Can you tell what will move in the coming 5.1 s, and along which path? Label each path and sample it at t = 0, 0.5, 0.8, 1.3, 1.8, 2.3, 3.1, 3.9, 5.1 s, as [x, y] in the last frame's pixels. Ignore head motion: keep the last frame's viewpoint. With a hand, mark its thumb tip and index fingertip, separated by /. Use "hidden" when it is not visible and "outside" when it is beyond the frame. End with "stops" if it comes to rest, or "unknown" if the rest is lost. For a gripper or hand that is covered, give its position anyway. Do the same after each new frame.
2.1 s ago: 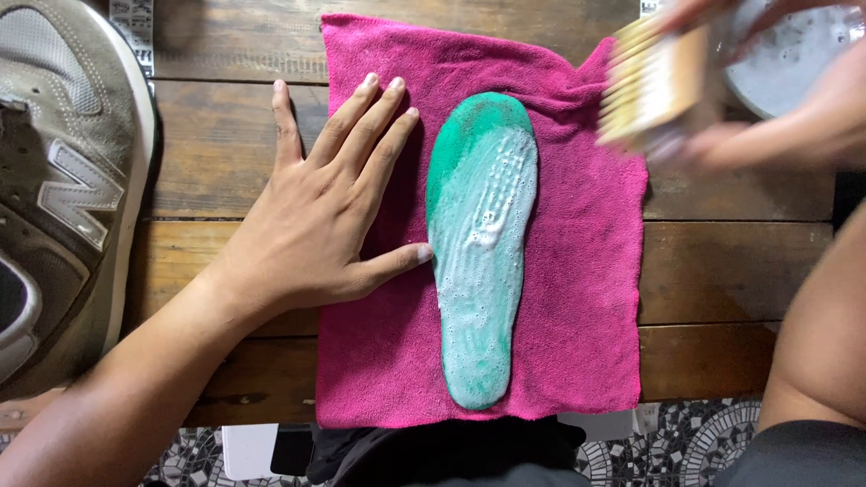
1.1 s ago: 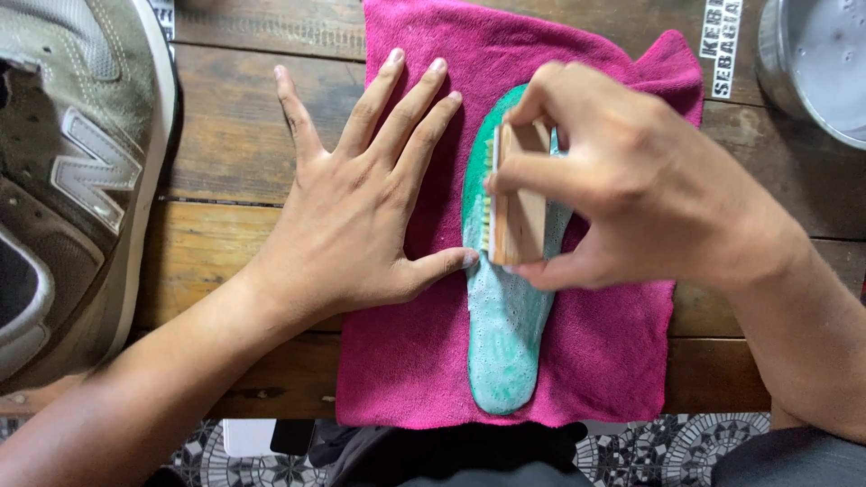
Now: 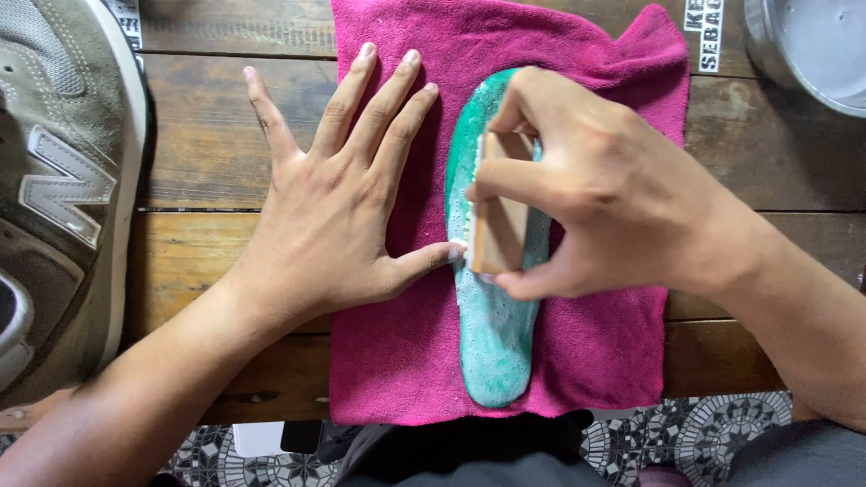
wooden scrub brush: [499, 206] [517, 163] [525, 174] [534, 182] [537, 185] [529, 181] [515, 192] [509, 172] [515, 151]
left hand: [472, 250]/[435, 80] [472, 250]/[435, 81] [474, 248]/[435, 80] [466, 250]/[450, 102] [468, 251]/[462, 103] [467, 255]/[474, 133] [474, 278]/[471, 134] [480, 279]/[457, 109] [480, 282]/[438, 100]
right hand: [482, 236]/[497, 173] [499, 216]/[519, 159] [512, 238]/[524, 169] [514, 254]/[529, 168] [515, 260]/[544, 134] [508, 265]/[522, 125] [499, 281]/[517, 103] [487, 256]/[527, 100] [482, 254]/[522, 93]

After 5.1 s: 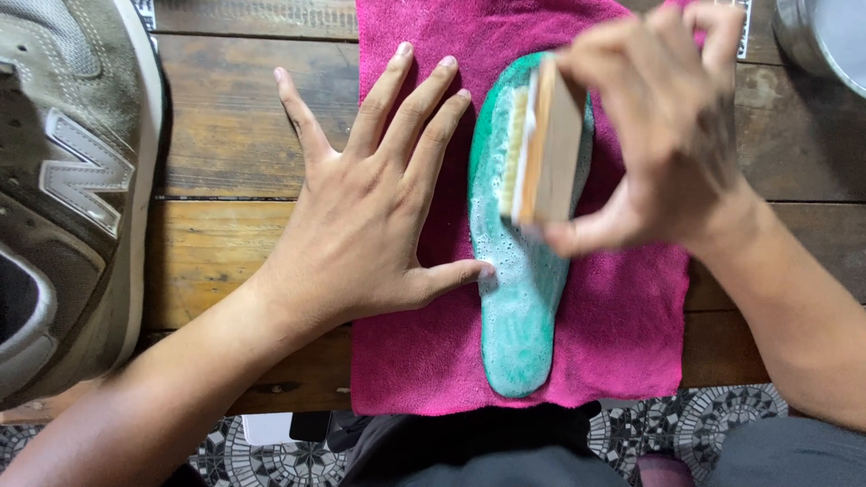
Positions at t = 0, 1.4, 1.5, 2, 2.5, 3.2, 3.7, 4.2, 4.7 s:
wooden scrub brush: [544, 142] [566, 165] [532, 283] [571, 226] [568, 267] [567, 313] [525, 360] [534, 293] [585, 186]
left hand: [506, 275]/[464, 90] [509, 270]/[502, 112] stops
right hand: [508, 247]/[551, 82] [518, 259]/[586, 107] [513, 329]/[536, 186] [542, 312]/[572, 155] [565, 337]/[565, 190] [544, 360]/[549, 241] [525, 396]/[500, 284] [539, 352]/[529, 222] [543, 269]/[595, 133]

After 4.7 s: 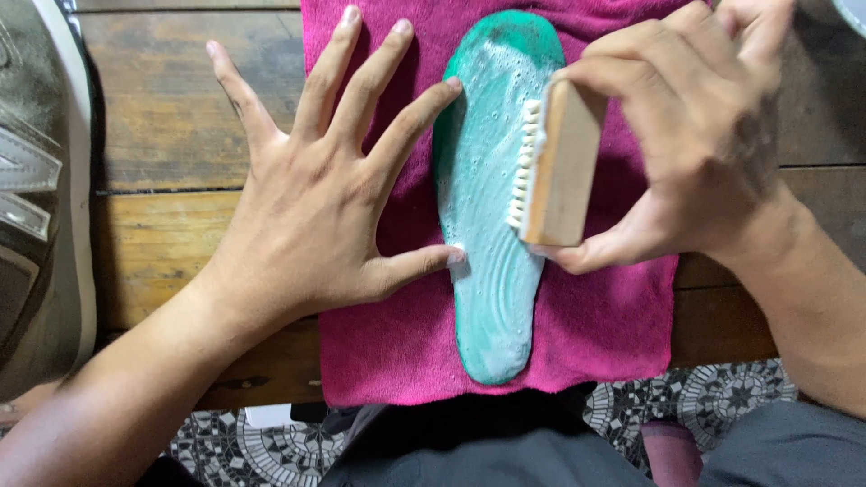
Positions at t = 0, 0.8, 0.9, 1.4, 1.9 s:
wooden scrub brush: [558, 162] [508, 157] [502, 156] [583, 23] [589, 16]
left hand: [476, 258]/[462, 82] [475, 261]/[465, 87] [476, 260]/[464, 84] [474, 259]/[464, 82] [476, 262]/[486, 109]

